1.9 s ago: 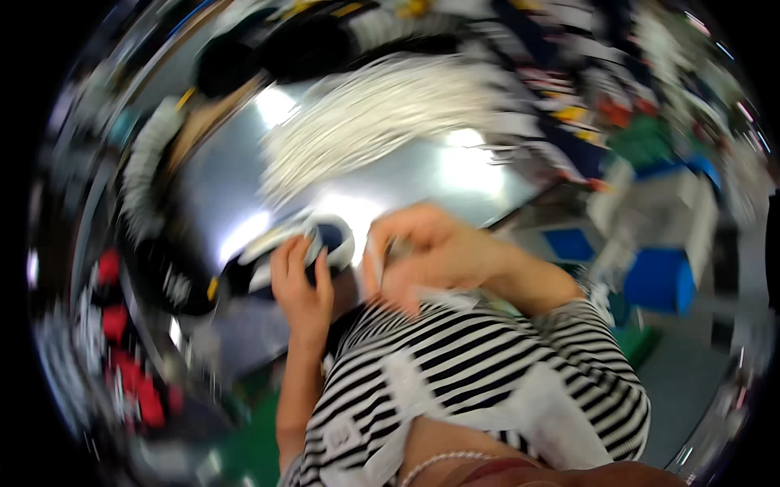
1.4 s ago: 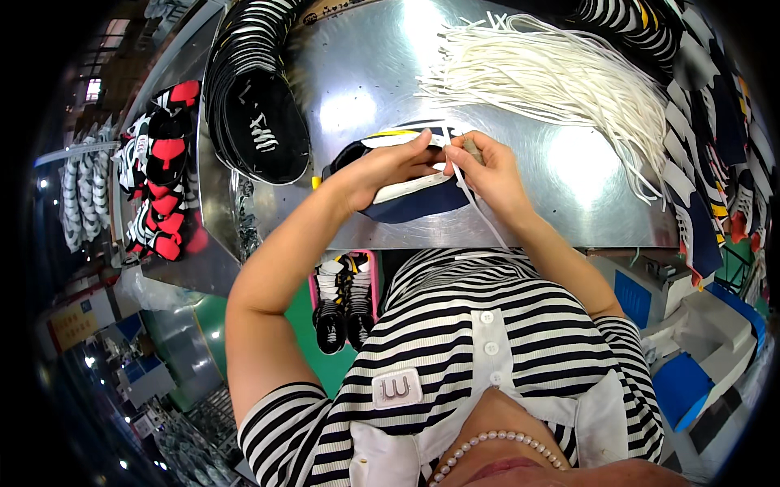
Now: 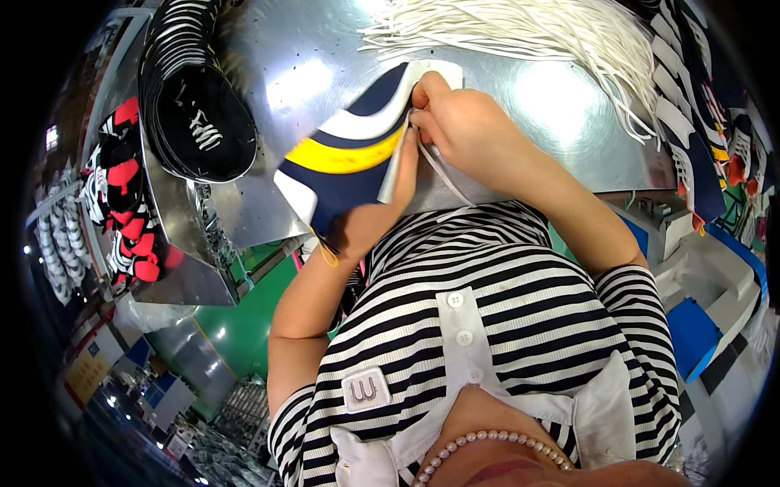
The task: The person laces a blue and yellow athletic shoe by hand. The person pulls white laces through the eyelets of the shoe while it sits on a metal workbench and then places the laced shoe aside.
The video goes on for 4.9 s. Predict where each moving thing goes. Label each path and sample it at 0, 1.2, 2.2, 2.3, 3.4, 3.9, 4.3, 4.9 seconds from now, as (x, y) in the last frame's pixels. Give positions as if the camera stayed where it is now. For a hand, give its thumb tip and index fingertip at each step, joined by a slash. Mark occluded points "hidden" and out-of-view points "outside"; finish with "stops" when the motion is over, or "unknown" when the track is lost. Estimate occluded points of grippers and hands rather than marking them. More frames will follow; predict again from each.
navy, white and yellow shoe upper: (360, 144) (285, 70) (400, 117) (397, 117) (401, 118) (400, 110) (373, 117) (386, 122)
white shoelace: (441, 173) (447, 109) (443, 113) (442, 112) (439, 107) (451, 148) (425, 159) (426, 161)
lacing hook tool: hidden (528, 214) (478, 81) (476, 83) hidden (547, 79) (497, 75) (497, 82)
left hand: (417, 132)/(414, 104) (296, 66)/(285, 53) (420, 105)/(411, 102) (421, 105)/(412, 102) (419, 121)/(425, 104) (414, 143)/(424, 129) (417, 124)/(414, 131) (393, 109)/(394, 106)
right hand: (416, 118)/(426, 111) (506, 220)/(508, 214) (448, 76)/(446, 65) (450, 85)/(452, 72) (458, 123)/(459, 111) (520, 82)/(523, 69) (454, 97)/(472, 59) (455, 96)/(470, 73)

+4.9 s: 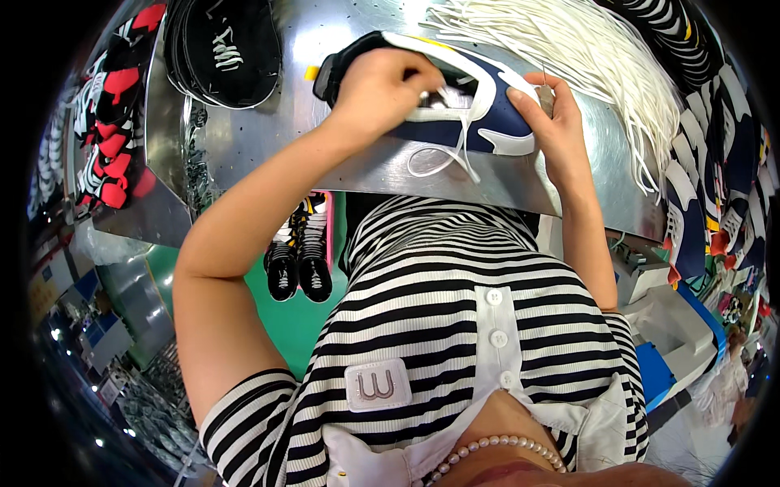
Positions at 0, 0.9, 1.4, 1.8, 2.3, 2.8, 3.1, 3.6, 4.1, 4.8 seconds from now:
navy, white and yellow shoe upper: (433, 95) (484, 105) (512, 98) (476, 104) (474, 108) (488, 101) (490, 108) (504, 110) (502, 105) (502, 114)
white shoelace: (453, 146) (379, 72) (542, 132) (510, 130) (508, 137) (512, 135) (510, 144) (529, 139) (525, 136) (531, 147)
lacing hook tool: (546, 97) (585, 115) (559, 107) (537, 98) (532, 104) (543, 104) (550, 105) (560, 105) (560, 123) hidden
left hand: (441, 86)/(439, 84) (202, 89)/(201, 85) (534, 87)/(537, 76) (495, 72)/(480, 96) (498, 86)/(479, 85) (498, 90)/(492, 99) (498, 95)/(490, 118) (506, 96)/(502, 111) (504, 97)/(506, 115) (515, 118)/(512, 102)
right hand: (506, 96)/(522, 80) (562, 107)/(566, 97) (542, 104)/(535, 97) (515, 91)/(523, 78) (518, 102)/(528, 90) (522, 103)/(524, 102) (517, 102)/(520, 104) (549, 94)/(544, 90) (552, 118)/(547, 117) (546, 96)/(541, 87)

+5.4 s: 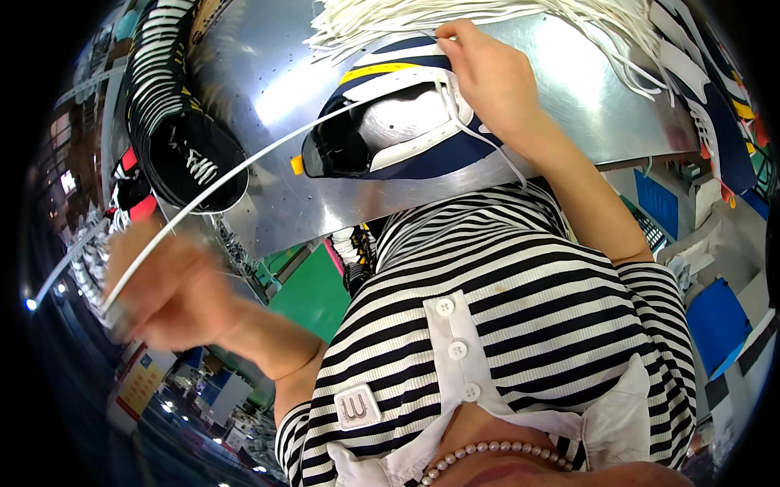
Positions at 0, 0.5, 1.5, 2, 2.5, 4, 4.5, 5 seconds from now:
navy, white and yellow shoe upper: (402, 112) (408, 107) (418, 111) (406, 110) (415, 119) (401, 129) (407, 125) (399, 119)
white shoelace: (305, 128) (440, 110) (412, 121) (427, 117) (447, 113) (440, 134) (437, 117) (441, 109)
lacing hook tool: hidden (479, 127) hidden hidden outside hidden (487, 76) (477, 146)
left hand: (183, 263)/(168, 253) (417, 131)/(396, 114) (408, 137)/(395, 112) (399, 150)/(391, 140) (430, 158)/(409, 128) (417, 120)/(396, 90) (386, 115)/(379, 94) (425, 133)/(407, 116)
right hand: (442, 43)/(449, 42) (465, 130)/(462, 112) (428, 108)/(427, 93) (412, 130)/(399, 120) (468, 26)/(454, 9) (426, 101)/(424, 79) (472, 82)/(478, 70) (469, 151)/(483, 145)

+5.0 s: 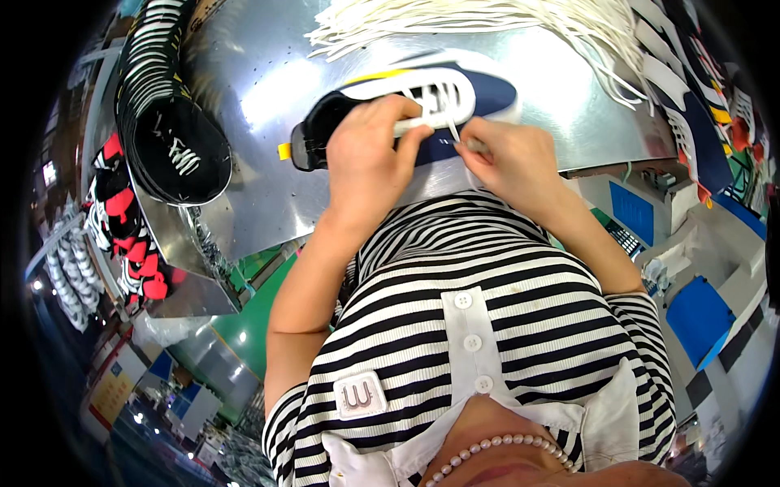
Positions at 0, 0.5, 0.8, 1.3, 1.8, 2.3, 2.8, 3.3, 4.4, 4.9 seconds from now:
navy, white and yellow shoe upper: (402, 112) (397, 68) (383, 71) (393, 103) (395, 101) (401, 100) (384, 110) (373, 115) (376, 129) (378, 124)
white shoelace: (441, 107) (439, 67) (420, 89) (431, 86) (437, 83) (431, 87) (415, 120) (408, 137) (410, 115) (399, 128)
lacing hook tool: (473, 145) (510, 96) (463, 170) (466, 72) (475, 129) (461, 126) (552, 92) (421, 96) (449, 101) (445, 92)
left hand: (424, 129)/(409, 110) (427, 103)/(420, 83) (396, 101)/(392, 81) (419, 115)/(409, 99) (426, 115)/(405, 106) (430, 123)/(411, 115) (408, 139)/(401, 135) (403, 142)/(401, 135) (397, 114)/(362, 95) (389, 121)/(367, 96)
right hand: (465, 150)/(478, 144) (464, 103)/(464, 95) (439, 186)/(441, 182) (440, 78)/(440, 67) (460, 127)/(467, 119) (455, 125)/(464, 119) (511, 103)/(516, 83) (401, 110)/(399, 95) (426, 108)/(434, 97) (400, 115)/(400, 101)

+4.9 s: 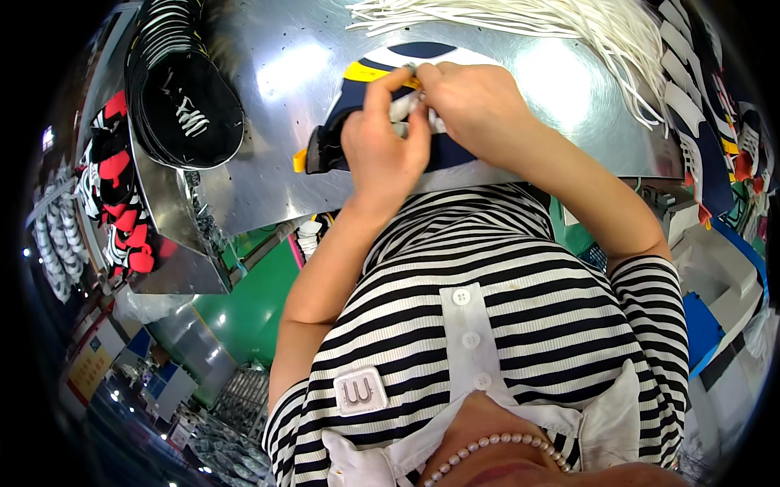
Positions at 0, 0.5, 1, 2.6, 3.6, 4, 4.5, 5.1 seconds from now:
white shoelace: (429, 116) (435, 103) (426, 108) (427, 89) (422, 110) (418, 100) (418, 92) (420, 91)
lacing hook tool: (482, 86) (478, 77) (468, 127) (452, 132) hidden hidden hidden hidden
left hand: (420, 108)/(400, 80) (408, 120)/(390, 78) (404, 86)/(392, 62) (410, 131)/(400, 113) (377, 125)/(394, 123) (387, 117)/(394, 124) (388, 121)/(399, 112) (373, 129)/(384, 120)
right hand: (432, 103)/(434, 89) (458, 78)/(456, 66) (432, 149)/(421, 145) (438, 131)/(449, 130) (447, 74)/(449, 68) (443, 67)/(447, 63) (441, 61)/(446, 57) (447, 59)/(450, 56)

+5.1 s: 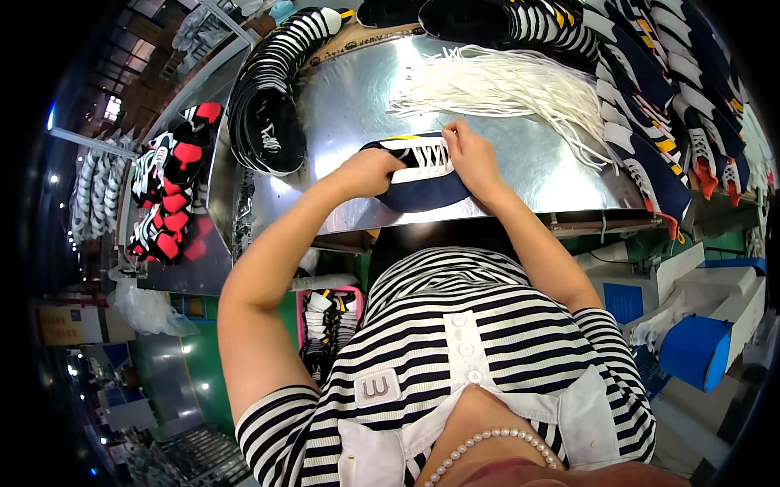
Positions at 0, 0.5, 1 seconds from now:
navy, white and yellow shoe upper: (417, 170) (420, 171) (390, 206)
white shoelace: (427, 156) (428, 155) (429, 201)
left hand: (391, 178)/(400, 174) (374, 214)/(379, 204) (333, 211)/(343, 177)
right hand: (444, 131)/(448, 132) (446, 149)/(448, 138) (587, 239)/(583, 224)

